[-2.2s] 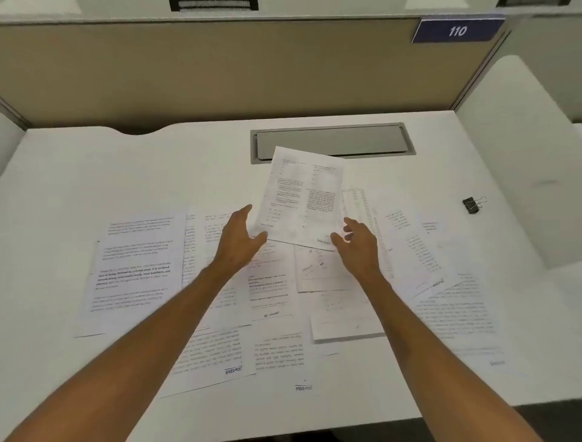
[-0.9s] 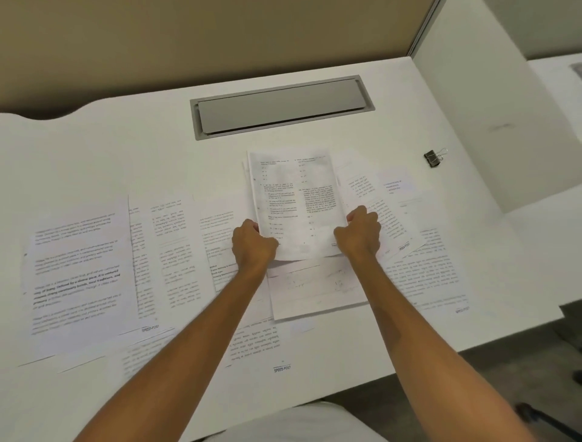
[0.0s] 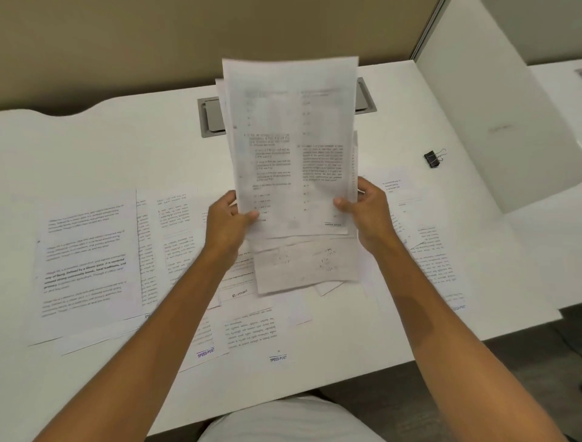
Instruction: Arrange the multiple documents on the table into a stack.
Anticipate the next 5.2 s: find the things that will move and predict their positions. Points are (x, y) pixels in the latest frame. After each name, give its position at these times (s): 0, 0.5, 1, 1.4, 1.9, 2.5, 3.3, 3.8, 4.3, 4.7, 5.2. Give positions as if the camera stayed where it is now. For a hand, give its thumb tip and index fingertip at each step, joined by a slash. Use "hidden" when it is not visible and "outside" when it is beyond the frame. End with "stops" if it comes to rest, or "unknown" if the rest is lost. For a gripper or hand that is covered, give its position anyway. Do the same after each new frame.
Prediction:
stack of printed papers: (294, 164) (276, 130) (283, 178) (266, 176) (184, 236) (74, 280) (94, 277) (115, 278) (124, 266) (141, 268) (145, 269)
left hand: (260, 214)/(253, 192) (234, 194)/(232, 171) (241, 196)/(236, 178) (220, 201)/(221, 189) (139, 244)/(132, 243) (37, 289)/(31, 290) (73, 301)/(52, 289) (82, 303)/(59, 277) (71, 275)/(53, 270) (98, 278)/(98, 271) (104, 283)/(93, 271)
right hand: (334, 203)/(339, 180) (321, 183)/(322, 162) (315, 193)/(318, 175) (311, 194)/(307, 181) (234, 230)/(238, 228) (127, 268)/(133, 264) (133, 272)/(165, 248) (152, 261)/(175, 246) (167, 259)/(175, 239) (182, 259)/(189, 249) (185, 254)/(203, 240)

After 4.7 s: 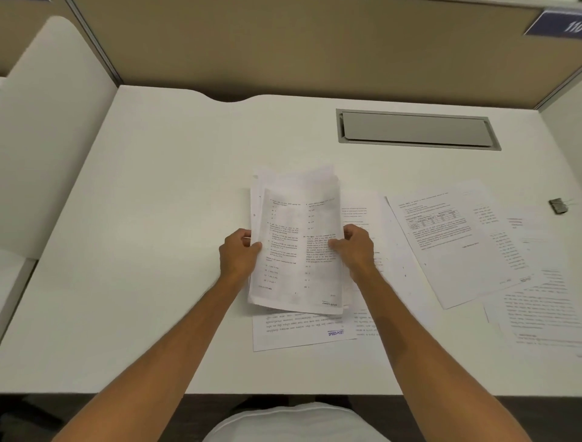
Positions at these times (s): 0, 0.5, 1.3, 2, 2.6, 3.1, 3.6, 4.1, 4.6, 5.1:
stack of printed papers: (298, 243) (298, 245) (323, 158) (338, 198) (340, 197) (353, 244) (355, 251) (352, 251) (369, 201) (379, 200)
left hand: (258, 243)/(255, 237) (260, 249)/(251, 236) (270, 187)/(264, 175) (302, 208)/(302, 193) (295, 222)/(300, 201) (318, 247)/(319, 241) (320, 250)/(314, 243) (318, 249)/(314, 240) (327, 223)/(320, 214) (335, 219)/(334, 204)
right hand: (330, 244)/(333, 237) (330, 240)/(342, 232) (363, 188)/(367, 171) (365, 221)/(368, 202) (374, 230)/(369, 211) (388, 252)/(389, 247) (385, 253)/(391, 247) (388, 254)/(390, 248) (408, 233)/(409, 222) (418, 231)/(418, 220)

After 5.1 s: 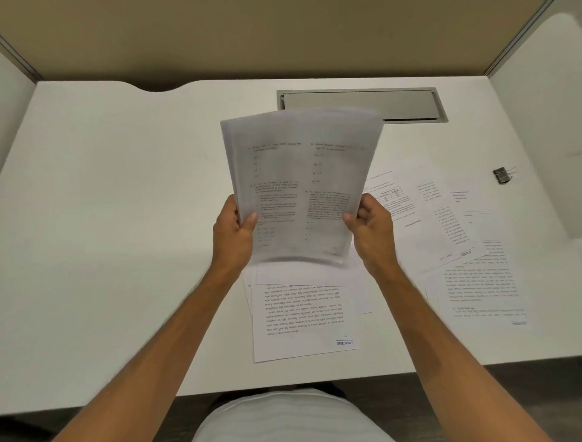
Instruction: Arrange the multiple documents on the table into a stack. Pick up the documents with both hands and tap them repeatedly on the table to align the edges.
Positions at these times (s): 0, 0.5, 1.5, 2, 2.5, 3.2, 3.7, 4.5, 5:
stack of printed papers: (300, 187) (306, 232) (295, 271) (304, 268) (305, 262) (299, 257) (300, 255) (275, 164) (277, 186)
text sheet with blue logo: (303, 310) (303, 310) (303, 310) (303, 310) (316, 344) (299, 339) (299, 338) hidden hidden
left hand: (254, 212)/(252, 196) (273, 232)/(270, 225) (266, 270)/(255, 265) (268, 264)/(247, 256) (266, 259)/(259, 257) (268, 253)/(256, 249) (263, 247)/(249, 233) (231, 196)/(225, 173) (230, 209)/(228, 189)
right hand: (344, 216)/(345, 205) (341, 239)/(343, 233) (335, 268)/(343, 259) (328, 268)/(356, 253) (335, 265)/(355, 251) (327, 255)/(347, 250) (331, 255)/(348, 243) (326, 198)/(324, 192) (323, 205)/(321, 196)

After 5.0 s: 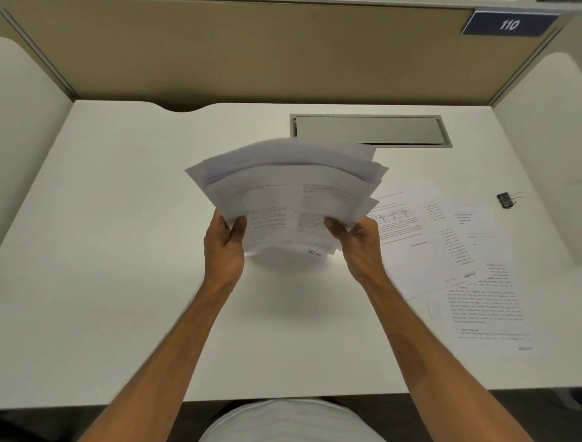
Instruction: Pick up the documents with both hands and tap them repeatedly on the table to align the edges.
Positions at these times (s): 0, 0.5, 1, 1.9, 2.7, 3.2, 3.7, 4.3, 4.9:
stack of printed papers: (286, 200) (286, 202) (285, 209) (285, 208) (288, 206) (290, 206) (295, 214) (337, 262) (405, 254)
left hand: (242, 219)/(241, 202) (245, 218)/(237, 198) (246, 224)/(234, 202) (242, 189)/(235, 186) (244, 182)/(235, 184) (235, 223)/(242, 214) (242, 233)/(247, 234) (292, 261)/(289, 255) (363, 254)/(358, 249)
right hand: (328, 220)/(328, 212) (318, 224)/(322, 216) (312, 226)/(322, 208) (331, 195)/(337, 186) (324, 205)/(338, 189) (342, 217)/(334, 204) (348, 230)/(342, 227) (384, 259)/(380, 254) (442, 251)/(441, 247)

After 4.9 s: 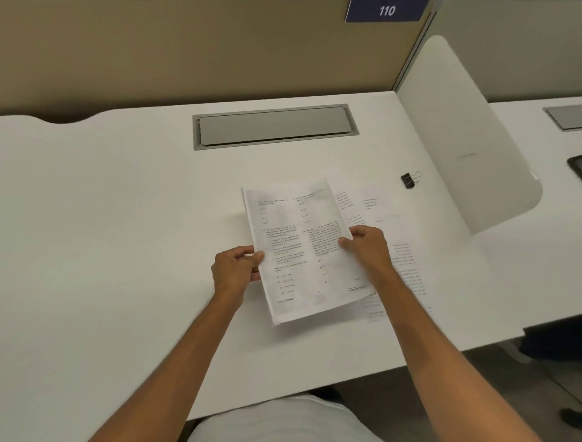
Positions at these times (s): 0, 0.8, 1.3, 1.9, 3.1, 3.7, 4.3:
stack of printed papers: (305, 249) (332, 233) (338, 231) (374, 250) (350, 251) (346, 242) (343, 180)
dense text sheet with logo: (405, 269) (405, 269) (405, 269) (405, 269) (373, 321) (374, 316) hidden
left hand: (262, 255)/(258, 251) (298, 236)/(295, 236) (305, 234)/(298, 234) (340, 256)/(327, 242) (324, 243)/(317, 243) (320, 245)/(313, 239) (302, 211)/(306, 197)
right hand: (339, 240)/(340, 236) (357, 221)/(373, 208) (367, 228)/(365, 215) (406, 248)/(411, 242) (378, 239)/(393, 241) (376, 234)/(377, 220) (387, 197)/(390, 176)

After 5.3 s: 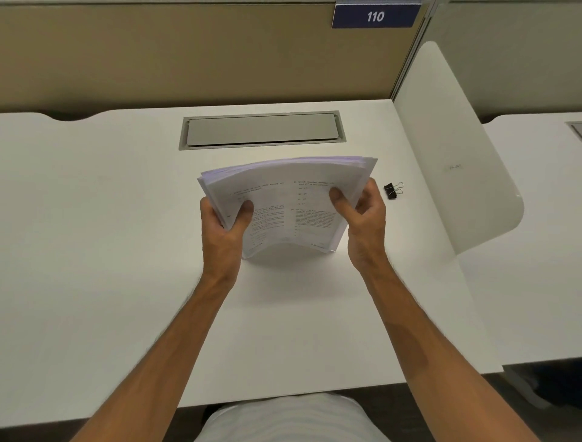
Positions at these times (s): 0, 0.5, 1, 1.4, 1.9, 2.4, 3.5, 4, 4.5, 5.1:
stack of printed papers: (289, 206) (288, 197) (287, 194) (282, 195) (248, 157) (269, 198) (262, 227) stops
left hand: (249, 202)/(232, 189) (218, 161)/(226, 165) (257, 185)/(235, 175) (244, 191)/(240, 183) (211, 183)/(200, 166) (202, 226)/(191, 213) (199, 244)/(192, 230) (177, 211)/(186, 226) (192, 209)/(184, 216) (183, 241)/(187, 219)
right hand: (332, 193)/(342, 185) (350, 149)/(351, 174) (311, 203)/(335, 177) (319, 213)/(327, 197) (320, 222)/(326, 196) (341, 202)/(342, 188) (318, 225)/(320, 210) (332, 191)/(329, 200) (316, 201)/(326, 197) (328, 221)/(324, 205)

